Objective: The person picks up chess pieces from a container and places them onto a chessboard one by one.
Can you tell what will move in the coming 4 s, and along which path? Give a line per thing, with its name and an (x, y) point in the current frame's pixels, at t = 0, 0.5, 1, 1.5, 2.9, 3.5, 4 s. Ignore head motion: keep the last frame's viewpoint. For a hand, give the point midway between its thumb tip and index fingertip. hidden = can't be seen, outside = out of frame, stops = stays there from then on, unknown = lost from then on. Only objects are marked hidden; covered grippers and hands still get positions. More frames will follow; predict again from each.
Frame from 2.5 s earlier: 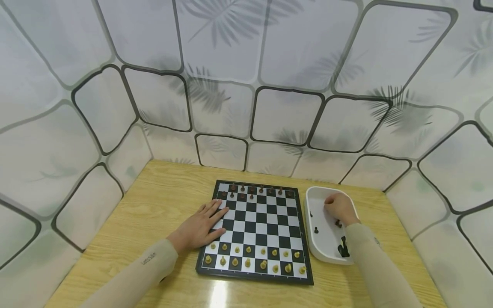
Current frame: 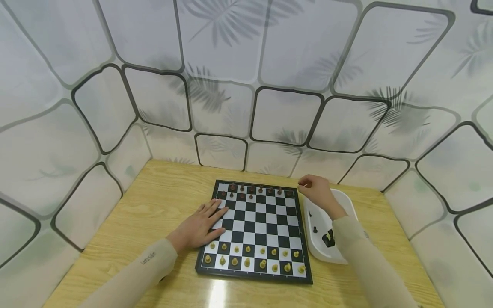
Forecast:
dark chess pawn: (300, 186) (277, 189) (263, 194) (260, 198) stops
right hand: (298, 185) (276, 188) (262, 193) (259, 195) (286, 184) (311, 194) (312, 202)

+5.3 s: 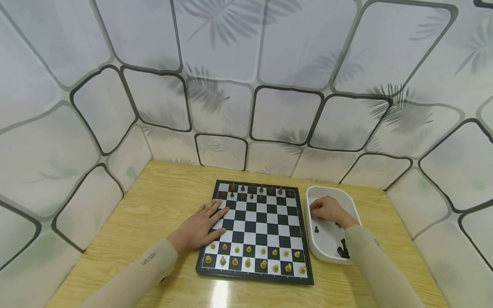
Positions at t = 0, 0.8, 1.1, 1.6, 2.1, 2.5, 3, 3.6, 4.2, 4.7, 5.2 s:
dark chess pawn: (312, 212) (311, 206) (312, 200) (306, 191) (290, 190) (278, 191) (273, 192) (271, 198) stops
right hand: (310, 212) (311, 208) (311, 200) (305, 192) (289, 190) (278, 193) (274, 194) (271, 198) (270, 199) (271, 196) (299, 189)

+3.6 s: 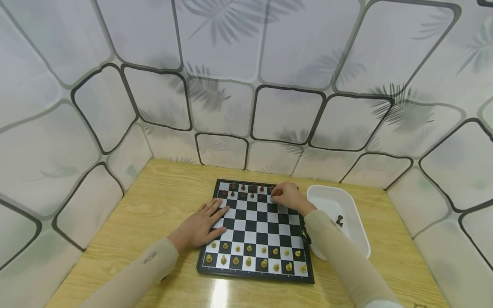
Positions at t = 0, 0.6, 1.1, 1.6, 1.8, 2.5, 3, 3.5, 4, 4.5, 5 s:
dark chess pawn: (317, 229) (317, 229) (317, 229) (317, 229) (317, 229) (317, 229) (317, 229) (316, 227) (316, 226) (316, 220) (323, 203)
right hand: (271, 197) (271, 198) (272, 195) (300, 188) (313, 194) (317, 221) (314, 228) (314, 229) (314, 227) (315, 222) (320, 204)

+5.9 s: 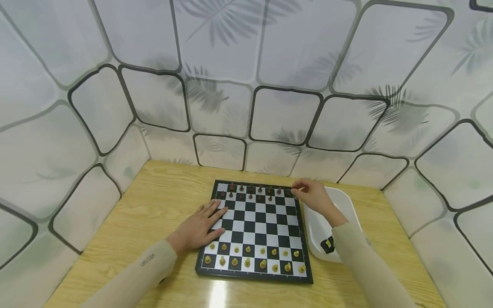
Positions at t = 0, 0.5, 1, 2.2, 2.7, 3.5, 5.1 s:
dark chess pawn: (293, 190) (285, 190) (279, 193) (280, 199) stops
right hand: (292, 189) (284, 191) (279, 193) (279, 199) (279, 198) (307, 187) unknown

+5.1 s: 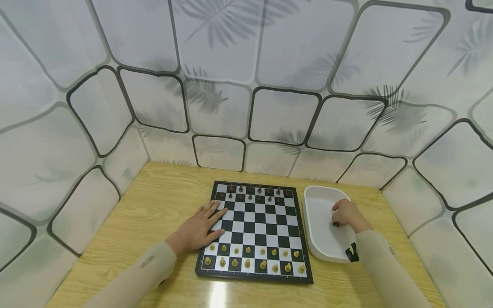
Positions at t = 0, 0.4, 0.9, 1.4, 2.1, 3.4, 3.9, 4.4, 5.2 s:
dark chess rook: hidden (331, 223) (326, 220) (324, 219) (318, 206) (297, 186) (273, 180) (245, 176) (225, 182)
dark chess pawn: (337, 225) (331, 225) (328, 225) (316, 221) stops

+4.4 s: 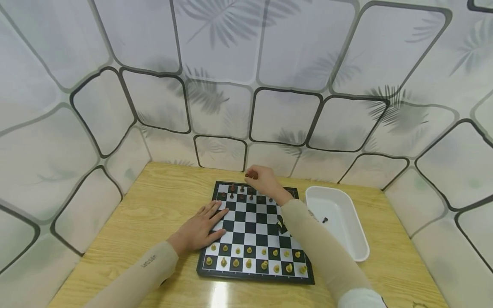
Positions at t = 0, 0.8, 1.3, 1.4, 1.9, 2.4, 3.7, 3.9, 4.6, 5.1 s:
dark chess rook: (246, 176) (226, 182) (224, 186) stops
right hand: (245, 177) (225, 182) (223, 185) (223, 185) (224, 185) (228, 182) (301, 183) (307, 187) (313, 200) (313, 210)

